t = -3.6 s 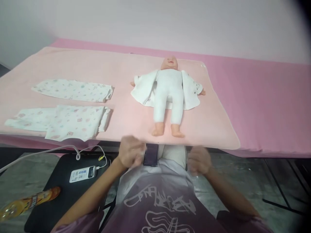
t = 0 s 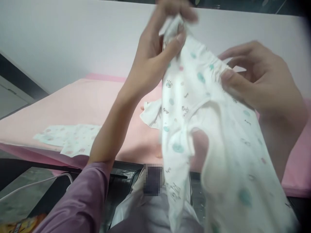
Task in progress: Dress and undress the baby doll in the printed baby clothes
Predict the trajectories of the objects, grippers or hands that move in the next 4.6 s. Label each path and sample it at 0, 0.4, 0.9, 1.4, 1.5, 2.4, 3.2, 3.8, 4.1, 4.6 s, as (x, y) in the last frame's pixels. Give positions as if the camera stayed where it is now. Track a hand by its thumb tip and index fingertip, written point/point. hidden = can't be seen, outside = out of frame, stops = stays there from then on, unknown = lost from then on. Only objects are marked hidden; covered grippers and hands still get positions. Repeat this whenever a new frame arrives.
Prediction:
white printed baby pants: (214, 110) (186, 113) (194, 109) (185, 106) (186, 101) (187, 105) (189, 101) (189, 101) (192, 110) (173, 139)
left hand: (165, 34)/(173, 46) (188, 81)/(182, 83) (200, 93)/(190, 89) (191, 83)/(181, 90) (190, 80)/(182, 83) (182, 89)/(181, 86) (179, 97)/(180, 88) (181, 102)/(182, 96) (183, 115)/(183, 111) (170, 149)/(168, 140)
right hand: (221, 74)/(218, 56) (202, 95)/(208, 98) (215, 67)/(216, 79) (199, 83)/(192, 99) (188, 97)/(186, 107) (190, 96)/(183, 94) (199, 84)/(187, 89) (199, 99)/(188, 98) (206, 101)/(194, 106) (179, 139)/(177, 135)

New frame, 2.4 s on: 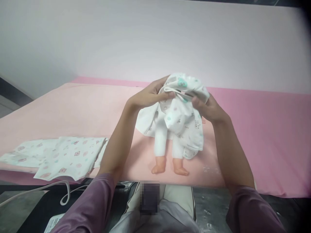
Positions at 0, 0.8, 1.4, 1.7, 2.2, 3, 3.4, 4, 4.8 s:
white printed baby pants: (185, 110) (187, 105) (189, 109) (195, 127) (171, 160) (168, 167) (175, 155) (176, 148) (173, 146)
left hand: (178, 94)/(176, 90) (174, 104)/(175, 91) (177, 113)/(178, 102) (181, 133)/(180, 121) (166, 171)/(164, 155) (153, 163)/(156, 160) (149, 155)/(151, 145) (181, 131)/(181, 133) (174, 132)/(178, 132)
right hand: (188, 104)/(179, 100) (199, 87)/(184, 93) (201, 109)/(186, 105) (210, 113)/(194, 115) (177, 154)/(174, 149) (168, 161)/(164, 154) (179, 142)/(180, 140) (186, 133)/(185, 135) (184, 131)/(182, 131)

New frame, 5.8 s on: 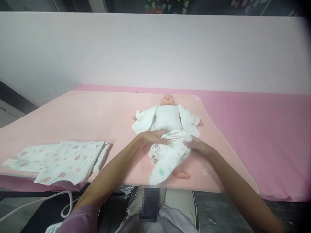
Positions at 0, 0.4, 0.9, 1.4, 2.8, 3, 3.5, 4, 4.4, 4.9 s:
white printed baby pants: (170, 151) (170, 154) (173, 149) (174, 151) (174, 164) (176, 158) (172, 158) (171, 148) (167, 137) (167, 137)
left hand: (173, 143)/(175, 142) (172, 150)/(175, 146) (169, 151)/(171, 151) (176, 152)/(178, 144) (171, 162)/(180, 150) (173, 158)/(178, 153) (171, 152)/(166, 148) (161, 130)/(158, 134) (158, 116)/(154, 120) (156, 108)/(157, 118)
right hand: (180, 147)/(171, 144) (181, 152)/(170, 143) (185, 151)/(174, 147) (181, 145)/(178, 139) (181, 170)/(184, 164) (189, 157)/(191, 152) (174, 146)/(177, 143) (179, 131)/(185, 136) (178, 117)/(183, 123) (175, 113)/(180, 120)

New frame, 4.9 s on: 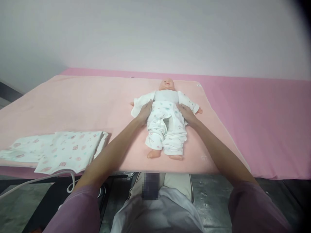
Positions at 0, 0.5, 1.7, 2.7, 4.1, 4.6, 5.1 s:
white printed baby pants: (166, 126) (166, 123) (166, 120) (168, 133) (166, 127) (166, 139) (166, 139)
left hand: (155, 95)/(156, 106) (161, 97)/(155, 101) (152, 100)/(153, 97) (159, 167)/(156, 156) (156, 126)/(155, 125) (151, 127)/(150, 127) (139, 107)/(136, 111)
right hand: (175, 100)/(180, 109) (175, 95)/(177, 102) (176, 103)/(177, 99) (186, 159)/(184, 152) (176, 126)/(181, 124) (185, 126)/(188, 129) (192, 113)/(198, 115)

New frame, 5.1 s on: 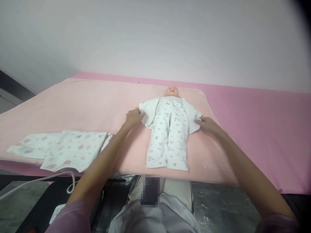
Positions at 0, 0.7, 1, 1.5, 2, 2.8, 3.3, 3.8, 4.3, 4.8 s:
left hand: (144, 112)/(140, 115) (155, 123)/(153, 120) (154, 126)/(150, 127) (152, 125)/(152, 122) (176, 111)/(172, 109) (173, 112)/(172, 110) (171, 109)/(168, 106) (173, 109)/(169, 108) (175, 110)/(173, 112) (176, 109)/(171, 111)
right hand: (195, 119)/(200, 122) (186, 126)/(187, 122) (184, 130)/(190, 133) (190, 128)/(191, 128) (177, 113)/(177, 111) (176, 115)/(179, 112) (176, 110)/(178, 110) (174, 110)/(174, 109) (174, 111)/(178, 111) (177, 108)/(178, 112)

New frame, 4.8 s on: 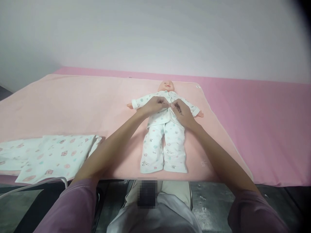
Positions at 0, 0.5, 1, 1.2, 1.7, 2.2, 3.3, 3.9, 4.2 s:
left hand: (172, 106)/(166, 108) (168, 105)/(165, 106) (170, 99)/(164, 100) (168, 98)/(163, 100) (170, 99)/(161, 101) (168, 98)/(165, 101) (170, 97)/(160, 99) (171, 95)/(160, 99) (166, 95)/(164, 95)
right hand: (172, 105)/(174, 109) (172, 103)/(173, 107) (170, 98)/(171, 98) (169, 95)/(171, 94) (169, 98)/(171, 98) (169, 98)/(171, 98) (169, 95)/(171, 99) stops

